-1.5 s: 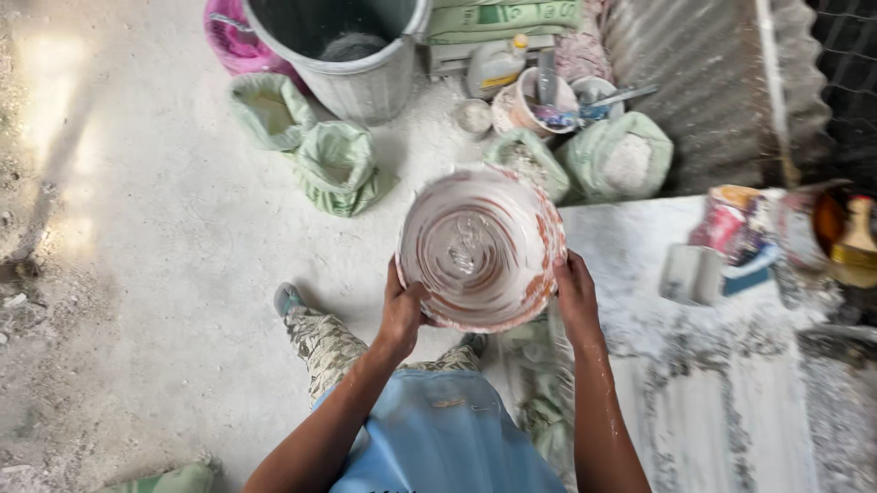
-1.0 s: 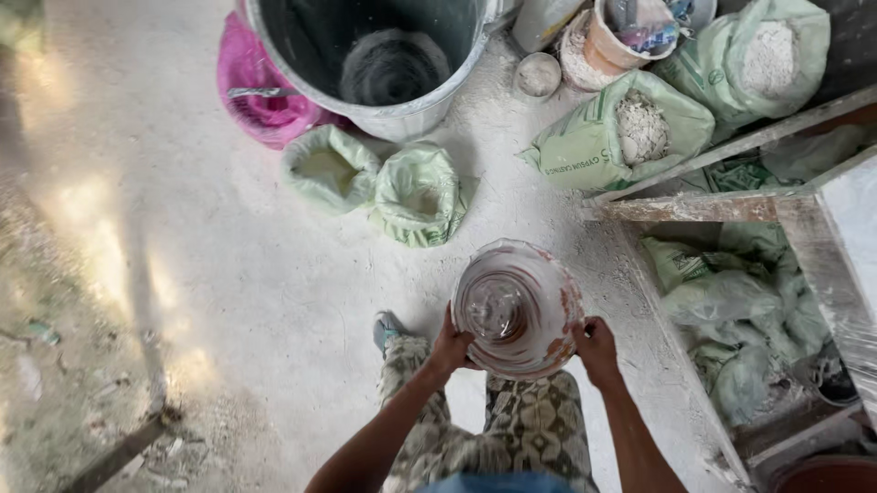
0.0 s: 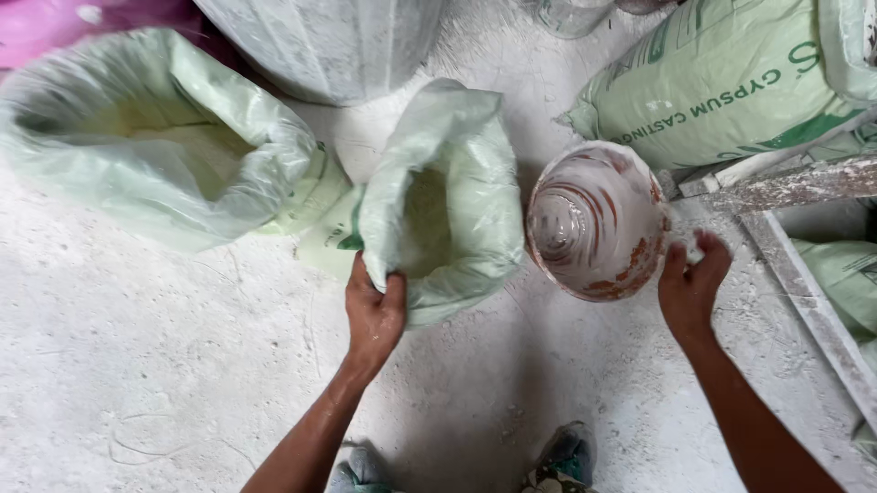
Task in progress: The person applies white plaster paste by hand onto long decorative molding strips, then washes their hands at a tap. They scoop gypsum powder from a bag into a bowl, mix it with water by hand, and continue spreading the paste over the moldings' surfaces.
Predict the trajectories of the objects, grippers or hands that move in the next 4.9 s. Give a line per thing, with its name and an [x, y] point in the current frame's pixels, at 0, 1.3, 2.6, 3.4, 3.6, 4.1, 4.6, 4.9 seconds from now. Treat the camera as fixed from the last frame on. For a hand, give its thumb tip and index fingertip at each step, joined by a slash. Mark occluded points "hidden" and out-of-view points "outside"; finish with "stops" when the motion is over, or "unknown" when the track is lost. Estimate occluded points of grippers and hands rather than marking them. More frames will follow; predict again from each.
small open green gypsum powder bag: [436, 212] [432, 258] [436, 240] [425, 248] stops
left hand: [392, 263]/[384, 239] [392, 283]/[365, 255] [390, 232]/[382, 230] [384, 262]/[388, 266] [393, 263]/[393, 272] [361, 236]/[355, 245] [448, 277]/[437, 240] [552, 290]/[509, 265]
right hand: [671, 240]/[685, 230] [411, 279]/[399, 274] [516, 233]/[499, 225] [405, 237]/[409, 221] [388, 268]/[389, 252] [440, 273]/[435, 257] [566, 221]/[568, 208] [538, 235]/[537, 220]

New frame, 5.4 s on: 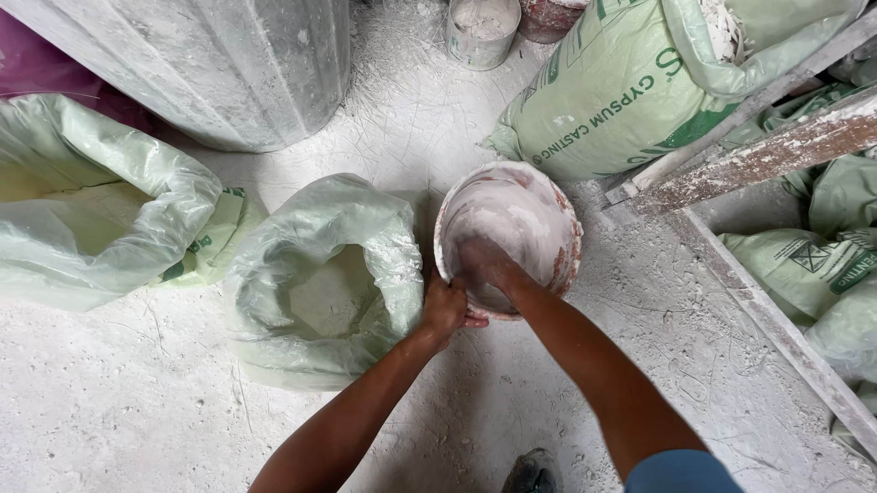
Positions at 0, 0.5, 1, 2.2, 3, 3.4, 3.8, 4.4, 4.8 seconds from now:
plaster-coated orange mixing bowl: [507, 241] [516, 313] [512, 314] [504, 308] stops
left hand: [462, 278]/[456, 266] [458, 341]/[448, 313] [457, 339]/[455, 319] [349, 297]/[343, 259] [319, 286]/[294, 225] [312, 293]/[288, 233] [395, 321]/[393, 287] [483, 369]/[468, 359] [477, 365]/[478, 355]
right hand: [464, 266]/[460, 252] [488, 311]/[485, 295] [466, 320]/[472, 313] [495, 298]/[504, 288] [358, 289]/[353, 282] [323, 297]/[317, 289] [470, 304]/[474, 300] [460, 310]/[466, 296] [461, 307]/[462, 292]

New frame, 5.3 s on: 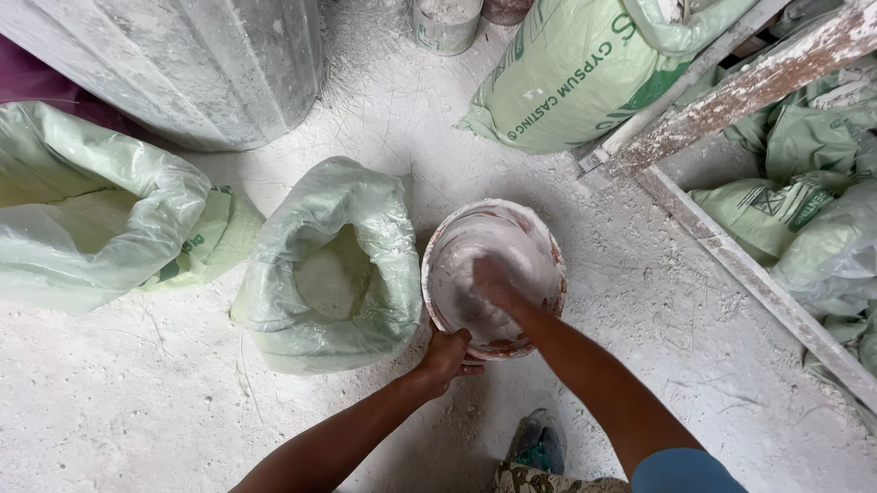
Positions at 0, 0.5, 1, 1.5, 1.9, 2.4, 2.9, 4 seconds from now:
left hand: [468, 333]/[461, 322] [472, 331]/[477, 330] [472, 327]/[463, 320] [463, 325]/[434, 303] [465, 346]/[431, 304] [452, 347]/[428, 300] [457, 349]/[430, 301] [447, 346]/[436, 310]
right hand: [467, 284]/[465, 269] [456, 297]/[447, 280] [459, 287]/[461, 267] [451, 298]/[441, 283] [470, 284]/[471, 260] [467, 293]/[464, 278] [498, 299]/[497, 280] [485, 288]/[481, 282]

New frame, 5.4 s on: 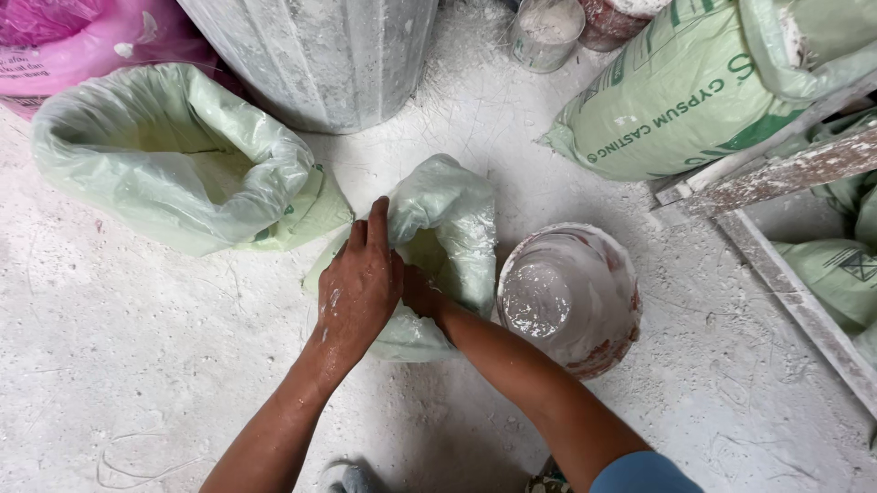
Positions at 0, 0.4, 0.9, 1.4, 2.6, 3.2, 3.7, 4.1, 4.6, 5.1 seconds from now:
plaster-coated orange mixing bowl: [569, 300] [569, 300] [569, 300] [596, 300] hidden hidden hidden hidden hidden hidden
left hand: [391, 259]/[379, 200] [415, 252]/[394, 194] [534, 397]/[513, 379] [547, 337]/[526, 293] unknown
right hand: [383, 288]/[382, 286] [437, 289]/[433, 295] [542, 302]/[546, 301] [519, 318]/[528, 315] outside outside outside outside outside outside

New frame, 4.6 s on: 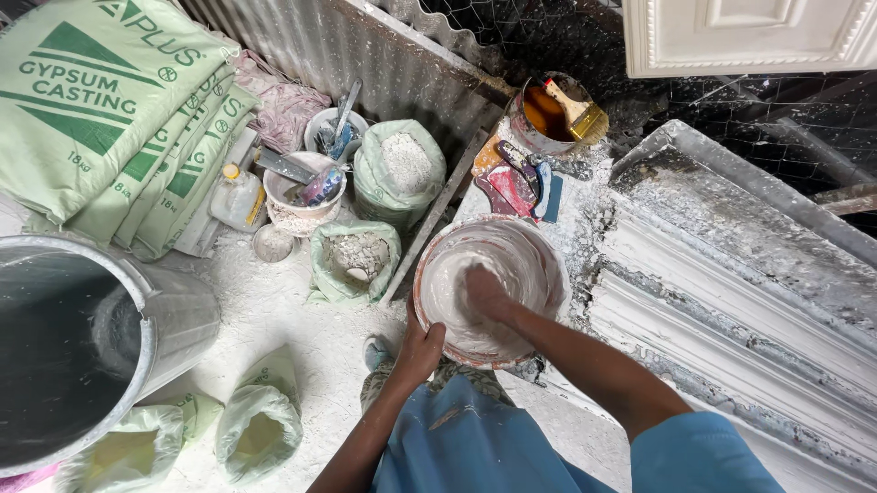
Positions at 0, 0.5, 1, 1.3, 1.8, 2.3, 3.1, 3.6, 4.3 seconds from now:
right hand: [461, 293]/[463, 278] [452, 299]/[440, 277] [469, 293]/[474, 288] [471, 307]/[474, 300] [474, 298]/[457, 277] [457, 301]/[458, 293] [481, 291]/[481, 281] [460, 287]/[461, 286] [479, 311]/[481, 298]

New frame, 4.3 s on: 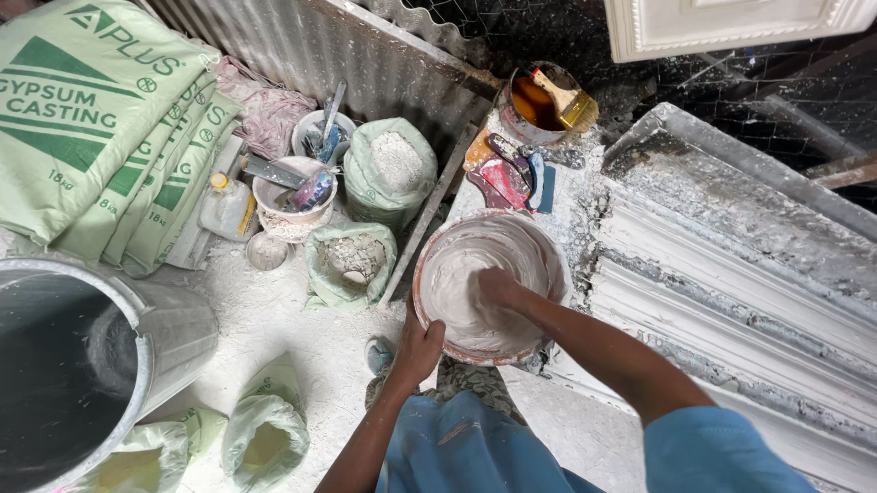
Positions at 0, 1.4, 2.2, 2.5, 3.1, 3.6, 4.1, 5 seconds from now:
plaster-coated orange mixing bowl: [491, 286] [490, 286] [487, 286] [488, 286] [489, 288] [482, 289] [499, 309] [516, 338]
left hand: [437, 323]/[420, 284] [447, 329]/[414, 291] [446, 320]/[414, 287] [446, 332]/[422, 298] [449, 328]/[417, 296] [434, 324]/[425, 289] [438, 317]/[438, 264] [452, 343]/[462, 283]
right hand: [478, 306]/[479, 293] [463, 310]/[471, 290] [459, 300]/[457, 289] [466, 305]/[467, 296] [486, 302]/[480, 282] [452, 307]/[443, 293] [458, 315]/[448, 302] [445, 317]/[457, 302]

